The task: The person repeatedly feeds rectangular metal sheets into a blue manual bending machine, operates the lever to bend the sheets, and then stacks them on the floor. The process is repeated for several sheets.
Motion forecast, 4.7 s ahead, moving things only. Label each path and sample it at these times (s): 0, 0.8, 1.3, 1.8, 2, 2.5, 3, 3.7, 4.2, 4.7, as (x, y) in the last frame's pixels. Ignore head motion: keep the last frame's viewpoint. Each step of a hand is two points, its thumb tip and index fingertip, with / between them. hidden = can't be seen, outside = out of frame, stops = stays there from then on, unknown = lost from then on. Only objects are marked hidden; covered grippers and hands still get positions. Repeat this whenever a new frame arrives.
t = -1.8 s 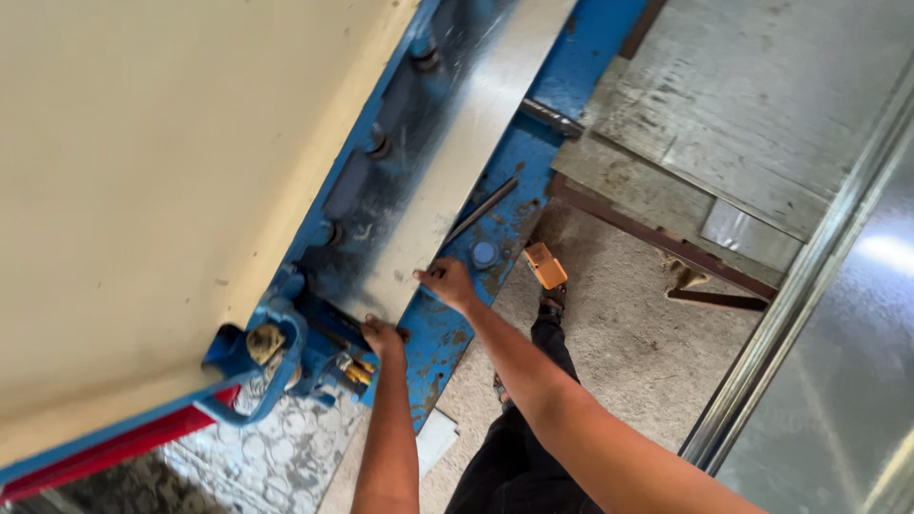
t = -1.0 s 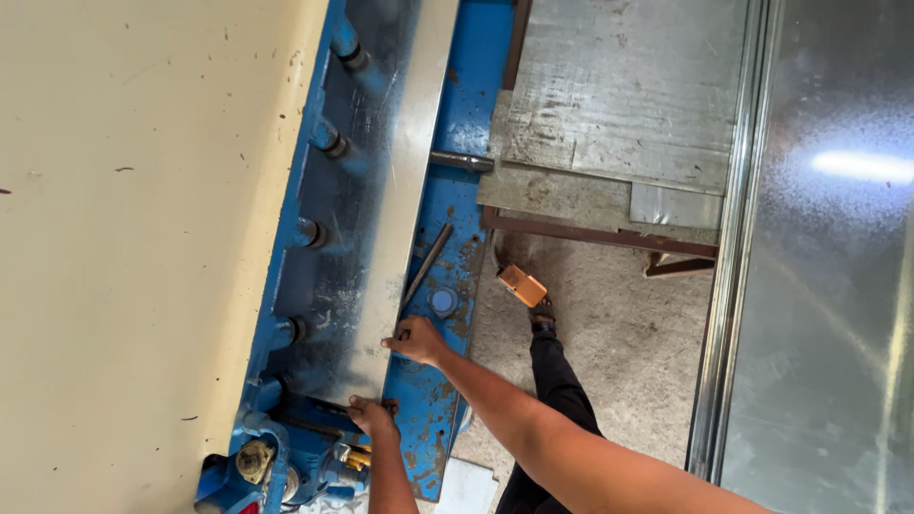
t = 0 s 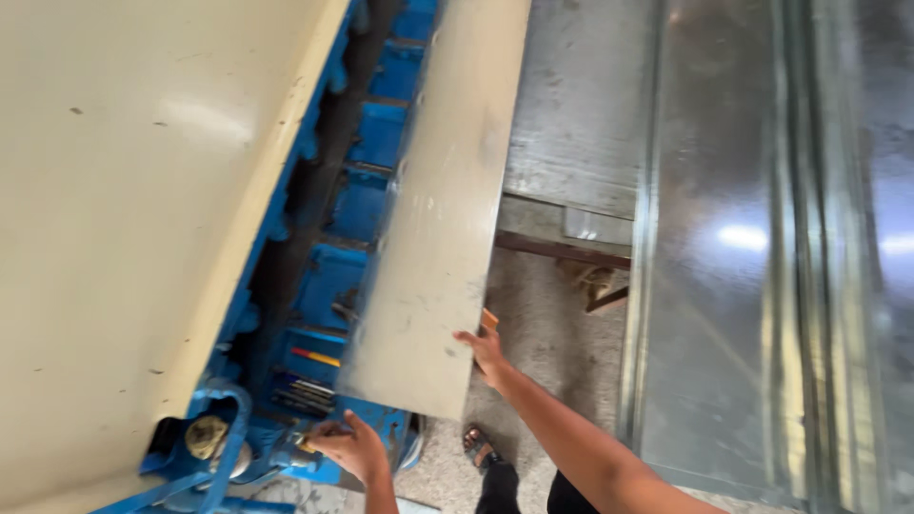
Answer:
long galvanized metal sheet: (443, 207) (770, 267) outside outside outside outside outside outside stops
galvanized metal sheet with printed lettering: (710, 243) (710, 243) (710, 243) (710, 243) (710, 243) (710, 243) (710, 243) (781, 274) (773, 240) (742, 240)
left hand: (351, 407)/(328, 419) (710, 405)/(681, 383) outside outside outside outside outside (699, 394)/(683, 382) (658, 385)/(645, 379) (629, 374)/(619, 367)
right hand: (455, 335)/(457, 327) (815, 448)/(810, 439) outside outside outside outside outside (778, 358)/(769, 330) (681, 372)/(673, 354) (702, 315)/(697, 304)

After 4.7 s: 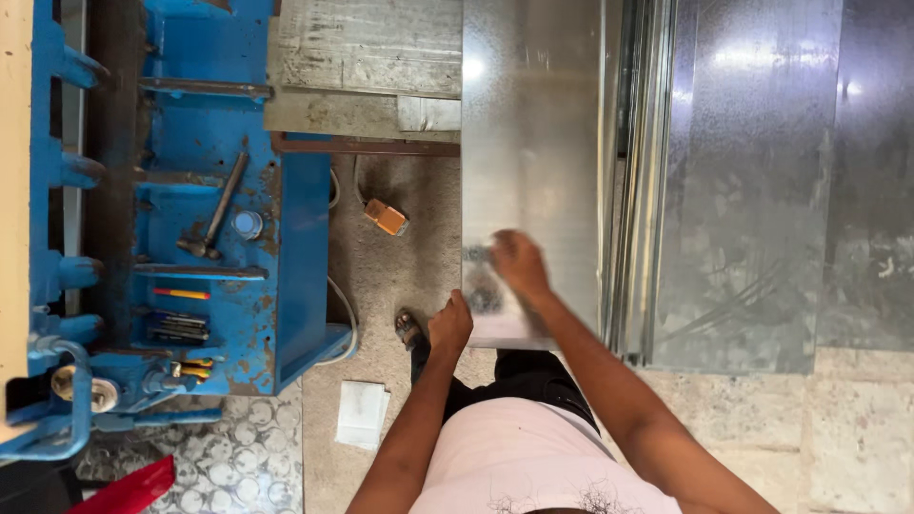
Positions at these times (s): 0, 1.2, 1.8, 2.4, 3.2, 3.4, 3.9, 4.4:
galvanized metal sheet with printed lettering: (536, 171) (514, 157) (503, 158) (505, 152) (516, 157) (514, 161) (517, 156) (515, 173)
left hand: (461, 304)/(456, 299) (441, 323)/(442, 308) (451, 337)/(450, 316) (453, 332)/(453, 313) (452, 320)/(452, 297) (456, 317)/(459, 289) (443, 316)/(438, 290) (434, 65)/(420, 7)
right hand: (499, 250)/(499, 239) (426, 283)/(443, 291) (533, 279)/(534, 278) (567, 301)/(583, 286) (568, 329)/(584, 300) (573, 329)/(583, 299) (576, 334)/(585, 295) (567, 333)/(587, 297)

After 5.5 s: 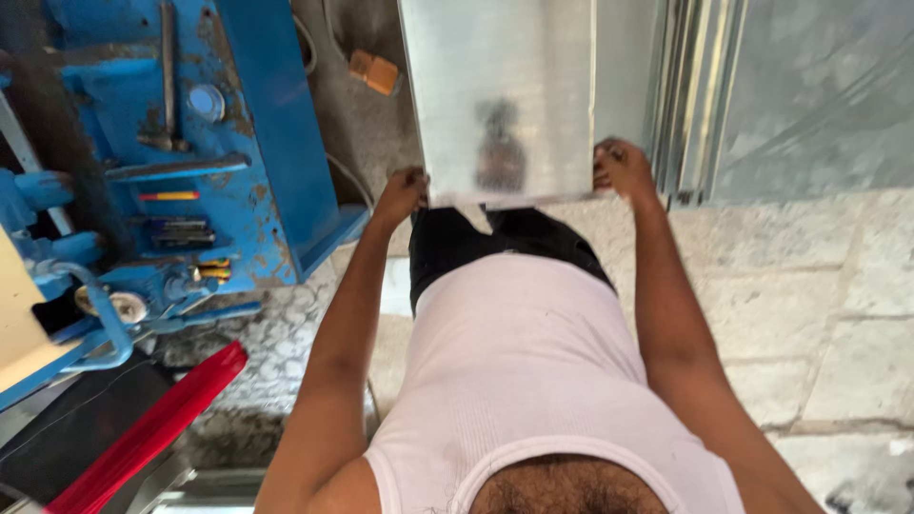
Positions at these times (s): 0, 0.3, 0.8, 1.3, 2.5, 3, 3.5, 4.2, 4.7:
galvanized metal sheet with printed lettering: (500, 86) (505, 79) (532, 40) (521, 26) (389, 127) (394, 179) (369, 160) (373, 161) (383, 129)
metal hammer: (169, 83) (169, 83) (169, 83) (169, 83) (419, 151) (320, 180) (290, 218) (310, 216) (293, 237)
left hand: (424, 178)/(424, 171) (435, 184)/(426, 167) (400, 165)/(397, 159) (194, 140)/(174, 118) (450, 168)/(449, 151) (420, 197)/(401, 169) (399, 182)/(373, 167) (401, 183)/(369, 166) (405, 150)/(377, 129)
right hand: (597, 149)/(593, 151) (600, 148)/(597, 153) (592, 147)/(605, 153) (541, 160)/(550, 123) (451, 164)/(456, 142) (419, 151)/(417, 136) (395, 177)/(382, 161) (405, 177)/(396, 160) (399, 194)/(391, 178)

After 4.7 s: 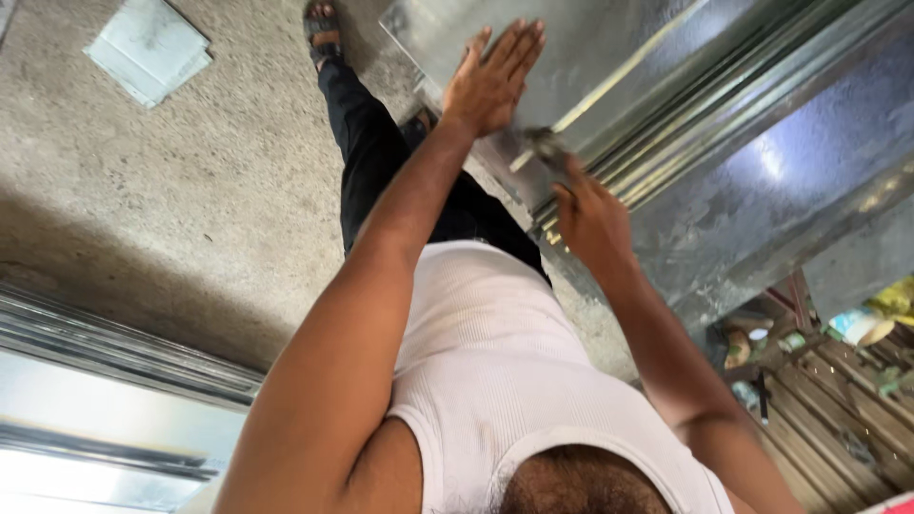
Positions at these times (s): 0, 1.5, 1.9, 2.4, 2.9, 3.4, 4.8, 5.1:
galvanized metal sheet with printed lettering: (543, 43) (689, 26) (897, 124) (774, 138) (671, 158) (832, 29) outside outside
metal hammer: (578, 186) (614, 241) outside outside outside stops
left hand: (525, 84)/(542, 35) (570, 183)/(558, 169) (544, 30)/outside outside (535, 80)/(540, 25) (621, 179)/(582, 127) outside outside
right hand: (557, 179)/(564, 153) (599, 221)/(626, 182) (577, 214)/(582, 176) (654, 289)/(665, 283) (625, 250)/(609, 247) (682, 157)/(640, 129) outside outside

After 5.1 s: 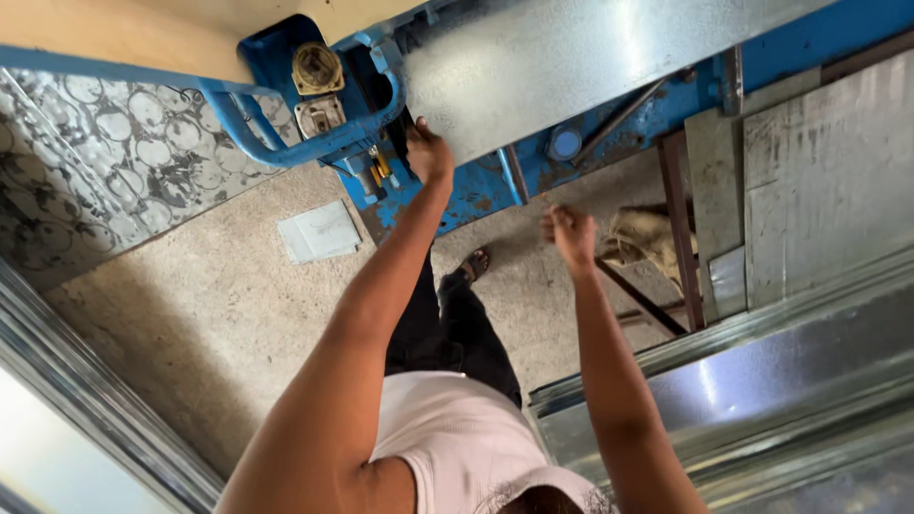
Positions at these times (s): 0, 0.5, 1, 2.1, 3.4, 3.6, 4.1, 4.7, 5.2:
galvanized metal sheet with printed lettering: (586, 57) (539, 85) (517, 90) (503, 103) (547, 97) (562, 78) (567, 54) (553, 55) (570, 54)
left hand: (422, 119)/(423, 128) (431, 122)/(432, 124) (419, 133)/(414, 129) (407, 182)/(406, 180) (444, 130)/(442, 130) (445, 129)/(440, 129) (442, 126)/(439, 127) (436, 145)/(433, 138) (420, 146)/(416, 147)
right hand: (561, 206)/(552, 211) (553, 174)/(534, 188) (527, 131)/(530, 128) (512, 159)/(511, 164) (547, 129)/(544, 143) (545, 120)/(545, 137) (526, 123)/(525, 119) (511, 131)/(502, 131) (510, 141)/(504, 145)

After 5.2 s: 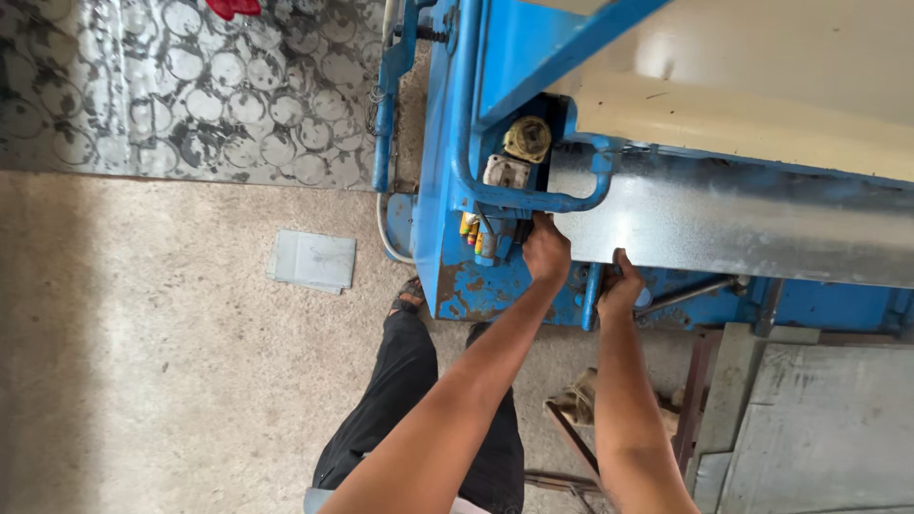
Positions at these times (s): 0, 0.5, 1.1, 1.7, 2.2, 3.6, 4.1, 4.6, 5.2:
galvanized metal sheet with printed lettering: (735, 214) (763, 221) (783, 272) (764, 251) (762, 232) outside outside outside outside
left hand: (553, 218)/(545, 216) (525, 207)/(514, 209) (610, 246)/(611, 240) (566, 205)/(551, 199) (564, 198)/(557, 182) outside/(563, 512) outside outside outside
right hand: (625, 250)/(614, 250) (608, 246)/(608, 268) (613, 279)/(614, 272) (589, 282)/(598, 273) (600, 277)/(611, 271) outside outside outside outside

